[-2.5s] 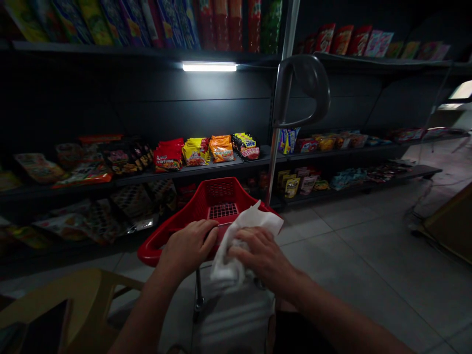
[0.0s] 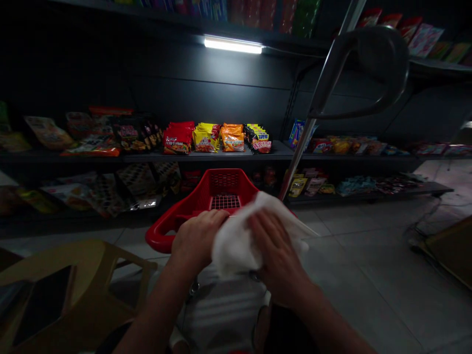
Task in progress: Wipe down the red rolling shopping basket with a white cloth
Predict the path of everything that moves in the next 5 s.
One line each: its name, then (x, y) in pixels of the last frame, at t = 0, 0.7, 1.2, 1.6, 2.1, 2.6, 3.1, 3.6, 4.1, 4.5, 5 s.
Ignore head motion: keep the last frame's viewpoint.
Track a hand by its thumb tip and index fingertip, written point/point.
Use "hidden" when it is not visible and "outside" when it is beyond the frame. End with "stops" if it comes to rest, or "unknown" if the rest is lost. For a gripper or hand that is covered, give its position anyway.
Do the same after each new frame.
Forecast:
red shopping cart: (218, 205) (217, 200) (220, 211) (225, 213) (225, 210) (225, 211) (218, 209) (222, 219) (234, 207) (235, 204) (225, 218)
white cloth: (249, 234) (247, 222) (275, 228) (324, 207) (280, 175) (289, 142) (261, 199) (271, 235) (250, 229) (250, 222) (273, 202)
left hand: (226, 226)/(224, 222) (223, 215)/(220, 215) (211, 224)/(213, 218) (210, 225)/(213, 222) (214, 225)/(217, 222) (214, 225)/(216, 221) (202, 224)/(206, 219) (196, 214)/(200, 203) (222, 224)/(224, 221) (205, 221)/(208, 221) (203, 228)/(205, 222)
right hand: (248, 251)/(239, 223) (249, 223)/(246, 214) (273, 227)/(268, 221) (301, 207)/(290, 198) (285, 171)/(278, 164) (324, 135)/(296, 128) (269, 195)/(263, 189) (263, 244)/(263, 228) (240, 247)/(242, 225) (234, 227)/(227, 220) (262, 199)/(260, 194)

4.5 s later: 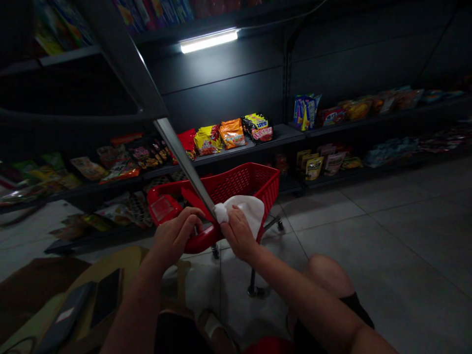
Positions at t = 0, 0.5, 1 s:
red shopping cart: (225, 197) (218, 211) (218, 204)
white cloth: (245, 211) (277, 189) (231, 212)
left hand: (194, 217)/(201, 216) (193, 224)/(200, 218) (199, 220)/(200, 232)
right hand: (228, 219)/(223, 213) (264, 187)/(262, 183) (233, 229)/(227, 226)

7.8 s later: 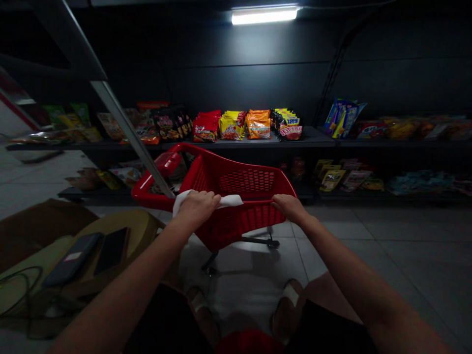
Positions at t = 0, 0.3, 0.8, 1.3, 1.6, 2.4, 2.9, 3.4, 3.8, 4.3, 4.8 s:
red shopping cart: (225, 192) (207, 198) (201, 200) (211, 198) (213, 195) (213, 195) (213, 195) (217, 200) (218, 203) (221, 197) (222, 198)
white cloth: (203, 202) (234, 211) (225, 216) (230, 216) (251, 207) (250, 212) (227, 195) (203, 215) (278, 210) (219, 211) (283, 208)
left hand: (220, 205)/(217, 204) (253, 212)/(254, 208) (216, 226)/(223, 220) (234, 216)/(235, 199) (226, 201)/(231, 188) (206, 207)/(205, 213) (191, 198)/(202, 188) (203, 194)/(204, 183) (207, 195)/(197, 201) (209, 196)/(200, 204) unknown
right hand: (273, 204)/(275, 204) (264, 213)/(262, 208) (228, 217)/(228, 211) (233, 206)/(233, 207) (271, 192)/(275, 179) (288, 194)/(289, 197) (236, 205)/(230, 194) (202, 217)/(203, 212) (282, 211)/(282, 209) (222, 213)/(220, 208) (282, 211)/(281, 208)

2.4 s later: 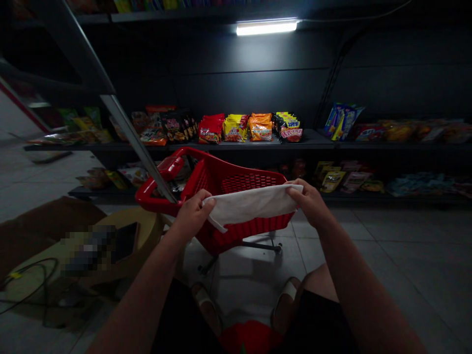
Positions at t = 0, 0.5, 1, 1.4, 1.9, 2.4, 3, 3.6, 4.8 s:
red shopping cart: (225, 189) (225, 189) (223, 194) (223, 197) (226, 192) (227, 193) (228, 193) (236, 192) (239, 193)
white cloth: (252, 204) (233, 187) (209, 208) (278, 206) (223, 206) (282, 204) (257, 200) (243, 210) hidden
left hand: (213, 199)/(212, 204) (203, 189)/(211, 182) (209, 189)/(210, 179) (213, 190)/(203, 196) (215, 191)/(205, 198) unknown
right hand: (287, 188)/(287, 192) (240, 197)/(235, 187) (209, 210)/(209, 205) (282, 207)/(282, 205) (226, 207)/(224, 203) (282, 207)/(281, 204) (261, 207)/(254, 203) (242, 215)/(242, 206) unknown

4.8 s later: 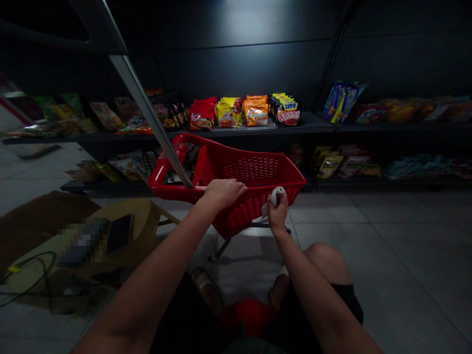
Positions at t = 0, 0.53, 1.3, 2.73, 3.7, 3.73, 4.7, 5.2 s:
white cloth: hidden (283, 200) (277, 202) (256, 215) (300, 192) (298, 193) (236, 224) (264, 216)

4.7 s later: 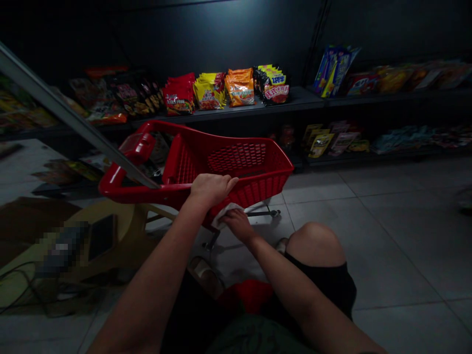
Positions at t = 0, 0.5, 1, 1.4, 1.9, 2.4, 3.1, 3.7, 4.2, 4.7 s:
white cloth: (226, 213) (255, 202) (249, 205) (244, 207) (229, 206) (217, 206) (234, 211) (244, 215) (236, 218) (221, 228)
left hand: (237, 180)/(225, 183) (237, 178)/(226, 182) (239, 179)/(227, 183) (241, 178)/(231, 182) (243, 178)/(235, 178) (213, 185)/(211, 186) (218, 182)/(215, 184) (219, 181)/(216, 183) (219, 182)/(214, 185) (217, 183)/(212, 185)
right hand: (225, 222)/(221, 220) (249, 203)/(252, 198) unknown

